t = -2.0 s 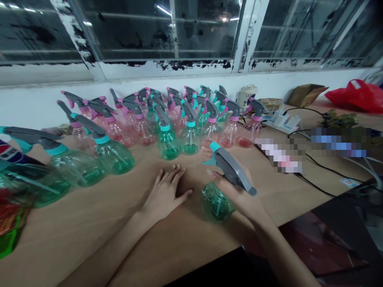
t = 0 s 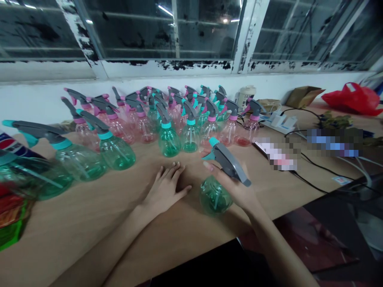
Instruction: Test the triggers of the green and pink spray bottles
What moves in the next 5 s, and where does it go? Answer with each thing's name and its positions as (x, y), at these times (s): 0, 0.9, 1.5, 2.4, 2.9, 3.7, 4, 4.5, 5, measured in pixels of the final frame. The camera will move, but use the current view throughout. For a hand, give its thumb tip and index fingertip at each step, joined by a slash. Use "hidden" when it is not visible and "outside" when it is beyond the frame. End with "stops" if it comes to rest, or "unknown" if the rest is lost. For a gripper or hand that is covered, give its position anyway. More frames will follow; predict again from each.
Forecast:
green spray bottle: (219, 187) (217, 188) (193, 181) (152, 162) (142, 147) (142, 141) stops
green spray bottle: (168, 137) (168, 137) (168, 137) (168, 137) (168, 137) (168, 137) (166, 140) (208, 167) (242, 176)
left hand: (190, 187)/(184, 168) (191, 184)/(188, 172) (197, 198)/(190, 170) (135, 181)/(128, 164) (140, 185)/(138, 172) (134, 180)/(137, 172) (131, 177)/(137, 173) (136, 179)/(141, 178) (150, 188)/(152, 179)
right hand: (206, 169)/(205, 157) (203, 166)/(206, 169) (179, 163)/(183, 155) (142, 163)/(157, 152) (134, 146)/(148, 136) (167, 142)/(178, 131) (157, 141)/(174, 133) (206, 177)/(215, 158) (246, 189)/(245, 165)

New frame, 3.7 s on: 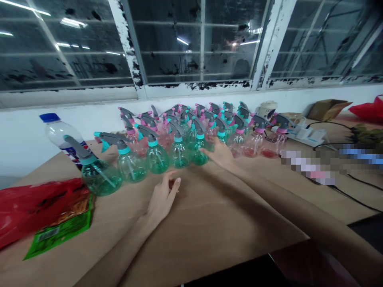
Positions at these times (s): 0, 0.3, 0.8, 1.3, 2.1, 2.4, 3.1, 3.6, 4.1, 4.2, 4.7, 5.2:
green spray bottle: (200, 147) (199, 147) (243, 172) (280, 182) (276, 170) (275, 172) (273, 172) (273, 174) (273, 174) (272, 174) (275, 172) (272, 176)
left hand: (177, 179)/(176, 174) (176, 177)/(176, 174) (179, 179)/(180, 179) (190, 189)/(189, 181) (208, 191)/(198, 173) (213, 196)/(206, 171) (189, 162)/(203, 159) (222, 201)/(219, 176) (214, 194)/(209, 173) (195, 168)/(194, 157) (208, 188)/(204, 171) (209, 196)/(204, 177)
right hand: (201, 148)/(209, 139) (192, 147)/(205, 141) (244, 180)/(248, 164) (286, 195)/(281, 171) (266, 165)/(264, 160) (265, 169)/(263, 162) (275, 170)/(264, 148) (270, 165)/(259, 149) (266, 161)/(258, 149) (265, 159)/(257, 148) (264, 154)/(257, 147) unknown

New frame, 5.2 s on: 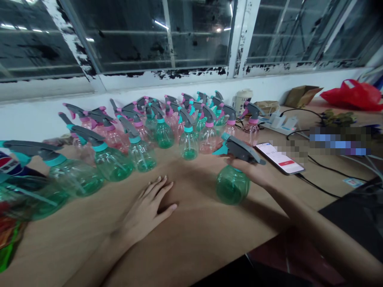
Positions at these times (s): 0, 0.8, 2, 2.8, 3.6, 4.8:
green spray bottle: (231, 184) (223, 195) (222, 196) (218, 197) (218, 198) hidden
left hand: (175, 206)/(171, 184) (177, 211)/(178, 192) (178, 209)/(180, 191) (178, 212)/(179, 193) stops

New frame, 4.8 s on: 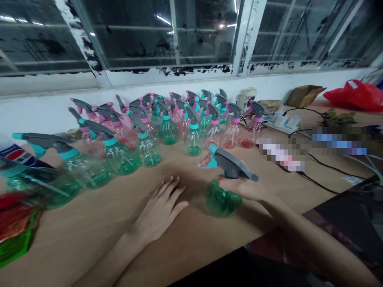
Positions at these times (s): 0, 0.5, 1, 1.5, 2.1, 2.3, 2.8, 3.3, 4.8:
green spray bottle: hidden (226, 191) (227, 190) (227, 189) (225, 190) (220, 189) (185, 155) (174, 145) (171, 140)
green spray bottle: (194, 138) (194, 138) (194, 138) (194, 138) (194, 138) (194, 138) (194, 138) (194, 138) (205, 153)

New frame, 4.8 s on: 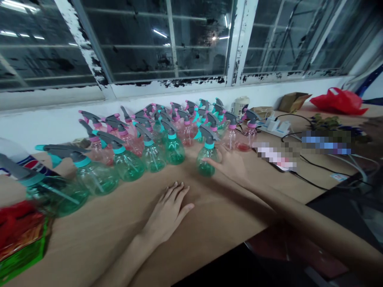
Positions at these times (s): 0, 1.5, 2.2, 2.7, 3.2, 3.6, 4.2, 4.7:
green spray bottle: (208, 157) (227, 178) (227, 178) (227, 178) (227, 178) (228, 177) (229, 176) (237, 180)
left hand: (192, 205)/(189, 189) (175, 191)/(167, 179) (174, 192)/(168, 180) (174, 192)/(168, 180) (178, 190)/(170, 179) (199, 185)/(194, 175) (207, 183)/(203, 173) (207, 183)/(203, 174)
right hand: (204, 158)/(212, 147) (231, 171)/(225, 163) (232, 172)/(226, 164) (232, 172)/(226, 164) (235, 173)/(227, 164) (237, 174)/(224, 152) (220, 161)/(216, 152) (229, 163)/(231, 163)

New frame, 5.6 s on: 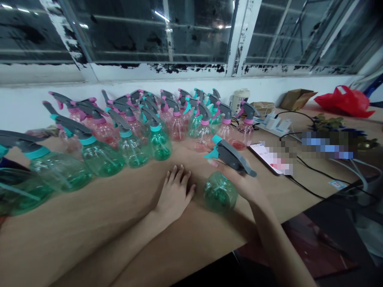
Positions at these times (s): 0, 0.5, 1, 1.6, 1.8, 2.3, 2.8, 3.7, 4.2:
green spray bottle: (222, 184) (220, 186) (220, 187) (220, 191) (220, 191) (217, 190) stops
right hand: (212, 164)/(214, 159) (206, 163)/(208, 162) (208, 170)/(204, 153) (206, 172)/(204, 164) (207, 172)/(205, 161) (203, 173)/(202, 160) (205, 175)/(202, 164) (200, 171)/(201, 168) (206, 187)/(213, 155)

